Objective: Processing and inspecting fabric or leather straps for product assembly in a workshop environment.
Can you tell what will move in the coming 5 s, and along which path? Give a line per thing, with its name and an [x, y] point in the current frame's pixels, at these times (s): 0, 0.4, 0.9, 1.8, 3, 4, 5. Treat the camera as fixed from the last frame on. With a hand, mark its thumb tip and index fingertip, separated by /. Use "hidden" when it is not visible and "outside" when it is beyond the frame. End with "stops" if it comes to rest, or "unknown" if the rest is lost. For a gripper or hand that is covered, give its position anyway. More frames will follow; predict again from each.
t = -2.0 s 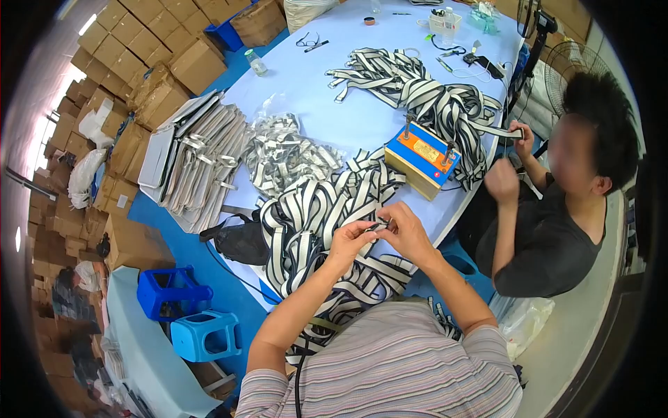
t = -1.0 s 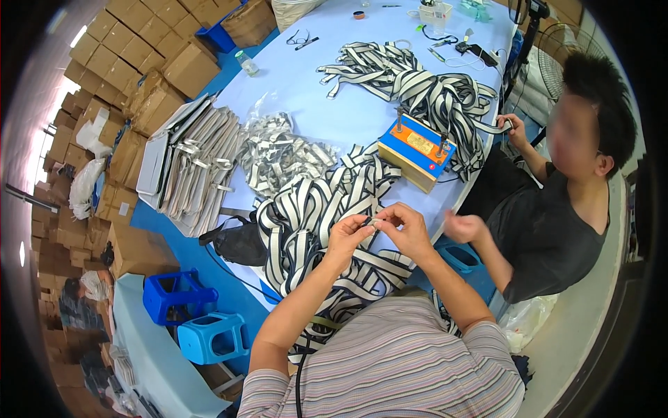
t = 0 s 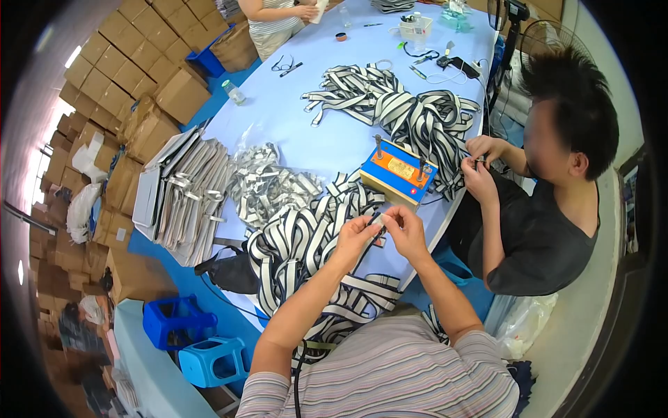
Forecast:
short black-and-white striped strap piece: [377, 222] [376, 170] [390, 145] [396, 168] stops
left hand: [378, 224]/[382, 223] [380, 173]/[381, 174] [391, 145]/[392, 145] [396, 162]/[398, 163] [399, 163]/[398, 165] [399, 162]/[397, 167] [396, 168]/[395, 168]
right hand: [385, 218]/[387, 219] [389, 168]/[391, 169] [400, 143]/[404, 141] [442, 192]/[443, 184] [439, 195]/[440, 189] unknown

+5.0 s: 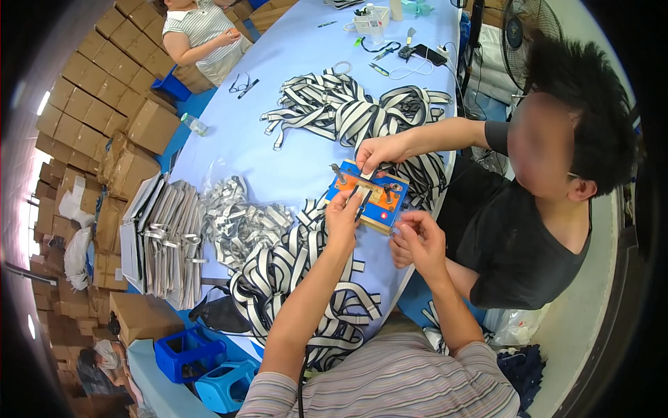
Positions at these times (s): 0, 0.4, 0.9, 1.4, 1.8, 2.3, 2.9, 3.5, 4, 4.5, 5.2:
short black-and-white striped strap piece: [360, 199] [345, 243] [318, 263] [311, 297] [316, 306] [339, 215] [362, 191] [362, 190] [364, 190] [366, 189] [336, 245]
left hand: [361, 194]/[360, 194] [346, 246]/[345, 241] [324, 267]/[321, 259] [312, 301]/[308, 292] [324, 305]/[320, 297] [351, 212]/[352, 211] [369, 188]/[369, 186] [368, 185]/[369, 185] [371, 187]/[371, 186] [371, 184]/[372, 186] [344, 244]/[341, 242]
right hand: [403, 228]/[402, 220] [361, 244]/[363, 239] [333, 256]/[324, 241] [324, 310]/[325, 294] [332, 307]/[332, 305] [378, 230]/[377, 221] [406, 233]/[403, 228] [410, 235]/[406, 230] [410, 237]/[407, 232] [412, 240]/[409, 235] [351, 248]/[350, 236]

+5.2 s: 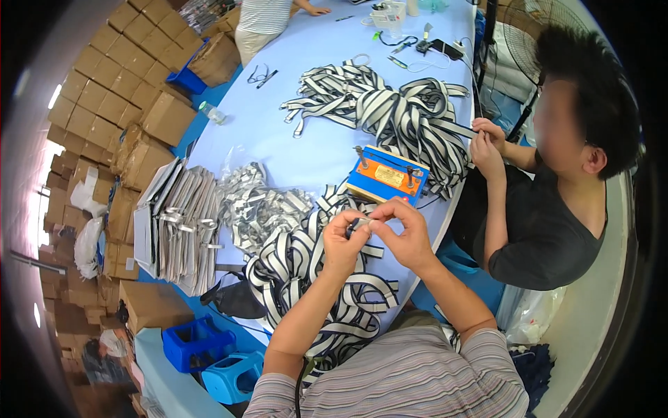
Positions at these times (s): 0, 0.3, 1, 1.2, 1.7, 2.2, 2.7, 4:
short black-and-white striped strap piece: [360, 224] [338, 245] [327, 305] [331, 316] [348, 334] [344, 322] [339, 339] [373, 226]
left hand: [368, 224]/[365, 221] [346, 249]/[343, 242] [339, 307]/[325, 295] [341, 318]/[327, 308] [354, 333]/[345, 327] [348, 331]/[345, 321] [346, 342]/[339, 332] [373, 229]/[373, 226]
right hand: [375, 226]/[376, 214] [369, 236]/[355, 221] [404, 247]/[399, 246] [449, 215]/[444, 209] [360, 352]/[358, 340] [358, 340]/[355, 332] [353, 343]/[347, 343] [382, 233]/[384, 225]

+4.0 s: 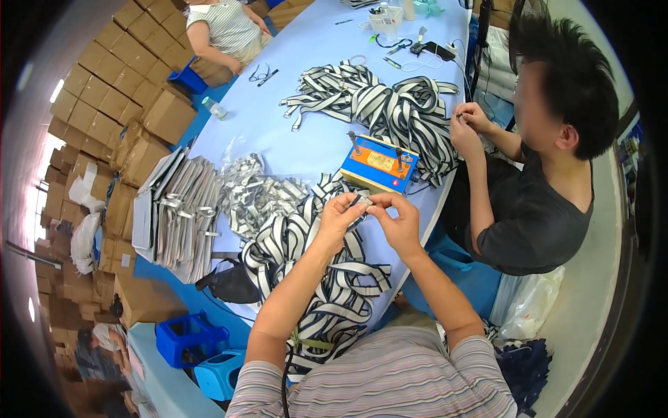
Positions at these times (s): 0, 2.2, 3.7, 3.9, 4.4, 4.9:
short black-and-white striped strap piece: [363, 202] [378, 163] [340, 231] [345, 249] [353, 268] [352, 270]
left hand: [363, 205]/[363, 203] [380, 158]/[380, 159] [349, 234]/[348, 229] [355, 254]/[353, 248] [363, 274]/[362, 269] [363, 278]/[362, 273]
right hand: [372, 208]/[373, 200] [422, 202]/[420, 198] [352, 236]/[351, 222] [357, 253]/[357, 239] [365, 272]/[365, 259] [366, 272]/[365, 260]

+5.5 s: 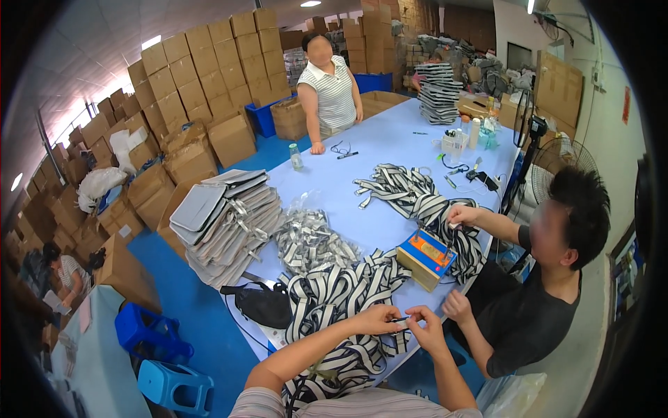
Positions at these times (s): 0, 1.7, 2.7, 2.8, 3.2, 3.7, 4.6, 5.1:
short black-and-white striped strap piece: [401, 322] [401, 337] [397, 330] [397, 328] [394, 318] [392, 324] [396, 291] [404, 290]
left hand: [400, 329]/[398, 323] [249, 355]/[342, 394] [263, 315]/[346, 358] [267, 308]/[348, 351] [275, 290]/[345, 330] [274, 294]/[338, 329] [332, 270]/[356, 292] [378, 311]/[373, 300]
right hand: [409, 321]/[409, 313] [400, 340]/[402, 337] [396, 335]/[398, 333] [395, 332]/[397, 330] [393, 325]/[395, 323] [394, 326]/[396, 324] [394, 292]/[397, 295] [407, 289]/[409, 288]

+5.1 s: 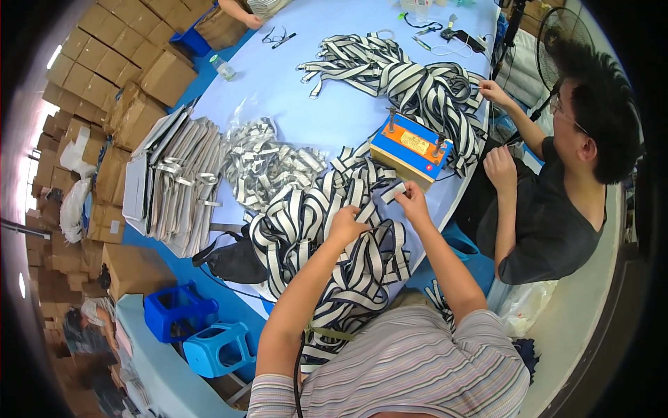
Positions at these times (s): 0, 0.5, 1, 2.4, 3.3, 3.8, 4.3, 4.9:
short black-and-white striped strap piece: [394, 193] [377, 212] [369, 235] [373, 273] [376, 274] [374, 277] [369, 286] [369, 292]
long black-and-white striped strap: [362, 214] [351, 249] [346, 285] hidden hidden hidden hidden hidden
left hand: [367, 227]/[358, 212] [342, 263]/[349, 241] [346, 294]/[367, 278] [353, 268]/[361, 252] [362, 275]/[364, 265] [357, 275]/[358, 261] [355, 277]/[353, 270] [361, 280]/[363, 273]
right hand: [396, 192]/[399, 189] [380, 204]/[378, 215] [367, 227]/[360, 227] [379, 277]/[377, 234] [374, 269]/[374, 248] [376, 269]/[376, 263] [369, 278]/[367, 262] [380, 269]/[381, 272]

